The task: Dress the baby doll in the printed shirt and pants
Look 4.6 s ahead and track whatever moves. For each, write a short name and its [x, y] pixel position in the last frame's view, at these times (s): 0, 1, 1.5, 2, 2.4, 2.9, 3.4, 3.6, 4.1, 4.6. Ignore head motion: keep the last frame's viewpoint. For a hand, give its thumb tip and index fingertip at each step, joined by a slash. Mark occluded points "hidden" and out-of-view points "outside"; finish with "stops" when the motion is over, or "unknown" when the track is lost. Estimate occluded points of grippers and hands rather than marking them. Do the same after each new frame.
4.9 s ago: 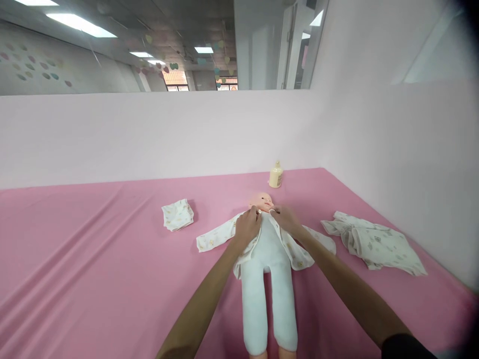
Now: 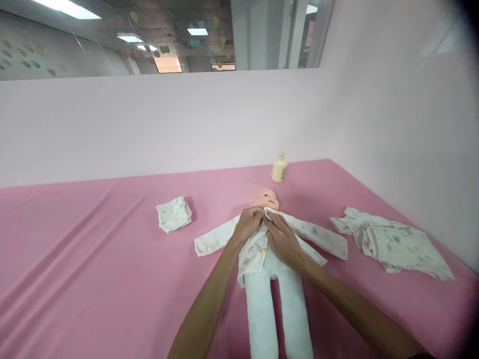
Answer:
left hand: [264, 212]/[262, 221] [265, 211]/[260, 219] [266, 211]/[262, 219] [266, 213]/[264, 218] [265, 213]/[266, 217] [265, 212]/[268, 214] [268, 216]/[271, 211] [267, 214]/[268, 213] [268, 211]/[267, 217] [265, 209]/[266, 210]
right hand: [271, 229]/[259, 216] [270, 229]/[259, 215] [271, 231]/[261, 219] [271, 232]/[260, 221] [273, 229]/[265, 211] [274, 221]/[265, 212] [274, 214]/[272, 217] [275, 212]/[278, 219] [276, 208]/[287, 216] unknown

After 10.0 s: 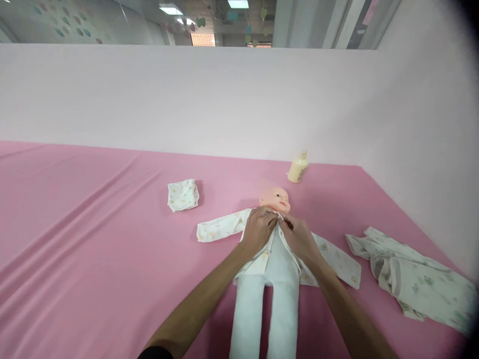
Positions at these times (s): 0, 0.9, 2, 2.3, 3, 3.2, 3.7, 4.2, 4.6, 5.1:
left hand: [277, 219]/[279, 221] [278, 216]/[280, 218] [272, 210]/[271, 222] [271, 213]/[271, 217] [260, 242]/[266, 240] [260, 239]/[265, 239] [250, 227]/[256, 225] [255, 224]/[258, 230] [263, 227]/[265, 232] [272, 232]/[272, 239]
right hand: [280, 219]/[277, 226] [277, 221]/[270, 214] [276, 226]/[272, 213] [283, 228]/[281, 222] [290, 240]/[286, 244] [292, 239]/[288, 241] [295, 233]/[290, 231] [295, 231]/[291, 232] [295, 231]/[292, 234] [297, 238]/[305, 245]

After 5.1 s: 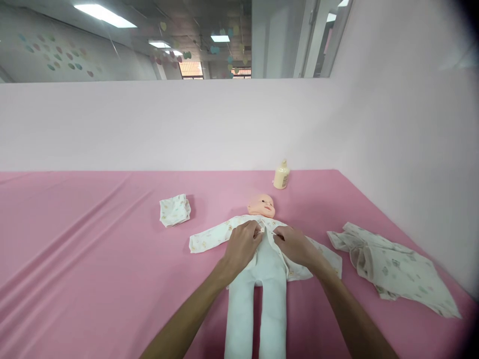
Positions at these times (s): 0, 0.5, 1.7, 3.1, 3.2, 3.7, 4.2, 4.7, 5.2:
left hand: [257, 233]/[257, 239] [262, 234]/[261, 241] [260, 230]/[260, 238] [262, 223]/[257, 233] [262, 223]/[257, 233] [264, 258]/[265, 256] [230, 262]/[239, 260] [249, 267]/[255, 270] [253, 265]/[257, 273]
right hand: [279, 237]/[286, 242] [275, 235]/[283, 241] [267, 227]/[264, 234] [262, 237]/[256, 228] [262, 238]/[256, 226] [279, 265]/[276, 259] [288, 267]/[276, 266] [285, 266]/[278, 272] [278, 264]/[268, 263]

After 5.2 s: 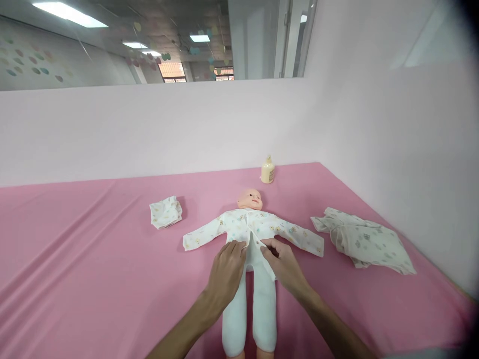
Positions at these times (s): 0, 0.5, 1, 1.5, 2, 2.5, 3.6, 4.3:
left hand: [242, 252]/[246, 259] [245, 253]/[250, 257] [246, 251]/[249, 259] [247, 247]/[250, 258] stops
right hand: [264, 247]/[256, 249] [258, 253]/[251, 255] [258, 262]/[247, 244] [259, 270]/[248, 245] [261, 274]/[246, 246] [262, 279]/[253, 243] [262, 273]/[249, 245] [262, 275]/[250, 246]

